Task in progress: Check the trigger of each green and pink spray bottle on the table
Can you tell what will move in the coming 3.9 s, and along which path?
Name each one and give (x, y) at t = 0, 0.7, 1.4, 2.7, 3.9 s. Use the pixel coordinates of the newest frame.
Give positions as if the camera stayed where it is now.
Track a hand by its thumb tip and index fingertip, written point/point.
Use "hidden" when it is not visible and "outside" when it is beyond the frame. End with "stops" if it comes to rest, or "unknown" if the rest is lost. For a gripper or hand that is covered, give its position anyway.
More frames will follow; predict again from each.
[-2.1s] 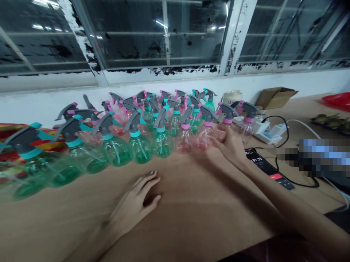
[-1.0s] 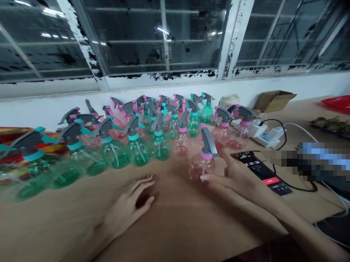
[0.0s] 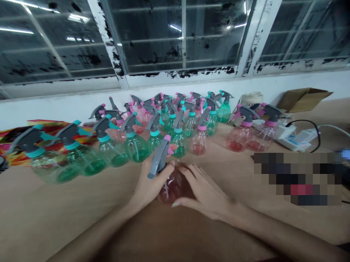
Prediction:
pink spray bottle with grey trigger head: (168, 179) (169, 173) stops
left hand: (172, 160)/(174, 151) (174, 160)/(178, 156) (177, 157)/(177, 161) (175, 160)/(178, 159) (173, 161)/(177, 157)
right hand: (172, 206)/(173, 168) (190, 183)/(184, 170) (191, 183)/(185, 170) (192, 186)/(185, 169) unknown

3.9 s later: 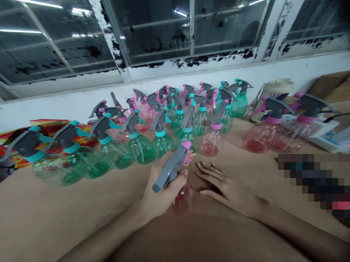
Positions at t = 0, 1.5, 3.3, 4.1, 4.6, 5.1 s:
pink spray bottle with grey trigger head: (179, 185) hidden (180, 184) (179, 184) (202, 177) (244, 157)

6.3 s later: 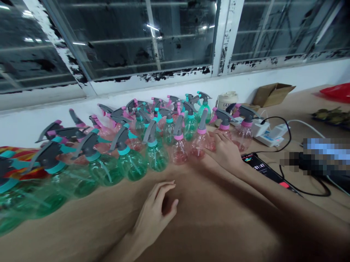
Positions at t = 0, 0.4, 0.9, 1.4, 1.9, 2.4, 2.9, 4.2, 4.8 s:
pink spray bottle with grey trigger head: (221, 132) (222, 135) (228, 140) (222, 158) (167, 207) (131, 231) (134, 221) (138, 216) (134, 219)
left hand: (172, 200)/(175, 188) (172, 198)/(175, 187) (171, 198)/(174, 186) (176, 197)/(177, 186) (175, 212)/(163, 171) (134, 207)/(139, 186) (142, 197)/(150, 192) (143, 194)/(148, 186) (144, 193)/(145, 194)
right hand: (202, 145)/(209, 134) (226, 135)/(232, 126) (224, 141)/(229, 133) (222, 169)/(225, 153) (161, 239)/(169, 192) (150, 242)/(150, 202) (175, 218)/(167, 189) (178, 218)/(169, 192) (177, 217)/(169, 191)

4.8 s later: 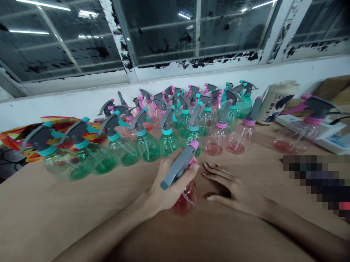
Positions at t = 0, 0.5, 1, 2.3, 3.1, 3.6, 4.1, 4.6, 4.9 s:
left hand: (196, 165)/(196, 166) (193, 167)/(192, 168) (193, 166)/(196, 165) (193, 166)/(190, 172) unknown

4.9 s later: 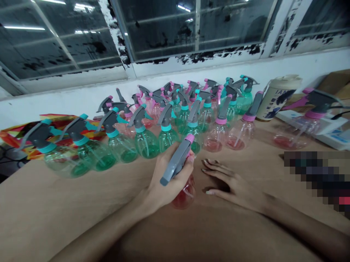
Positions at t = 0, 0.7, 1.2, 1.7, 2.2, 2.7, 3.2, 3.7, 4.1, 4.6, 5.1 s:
pink spray bottle with grey trigger head: (182, 180) (184, 180) (227, 175) (282, 153) (275, 129) (270, 126) stops
pink spray bottle with grey trigger head: (303, 126) (303, 126) (303, 126) (303, 126) (303, 126) (303, 126) (303, 126) (314, 119) (341, 149) (216, 187) (175, 190)
left hand: (192, 157)/(194, 160) (195, 157)/(193, 150) (253, 156)/(239, 144) (263, 184)/(249, 153) (230, 182)/(227, 161) (228, 174)/(226, 156) (231, 173)/(231, 155) (242, 173)/(242, 156) (271, 175)/(268, 156) (246, 177)/(226, 141) (185, 170)/(182, 156)
right hand: (210, 193)/(202, 170) (211, 194)/(203, 167) (221, 199)/(220, 161) (282, 165)/(281, 145) (278, 134)/(280, 122) (272, 127)/(273, 115) (330, 112)/(330, 113) (321, 108)/(318, 110) (331, 135)/outside (216, 180)/(226, 175) (178, 199)/(185, 177)

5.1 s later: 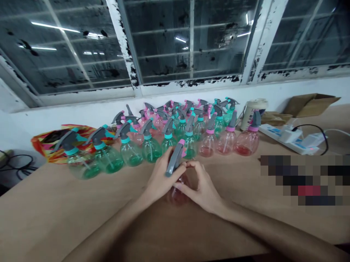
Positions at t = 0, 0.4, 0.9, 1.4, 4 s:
left hand: (184, 163)/(182, 154) (180, 164)/(187, 155) (185, 160)/(188, 159) (184, 159)/(188, 155) (183, 161)/(185, 160)
right hand: (179, 186)/(184, 170) (207, 178)/(200, 167) stops

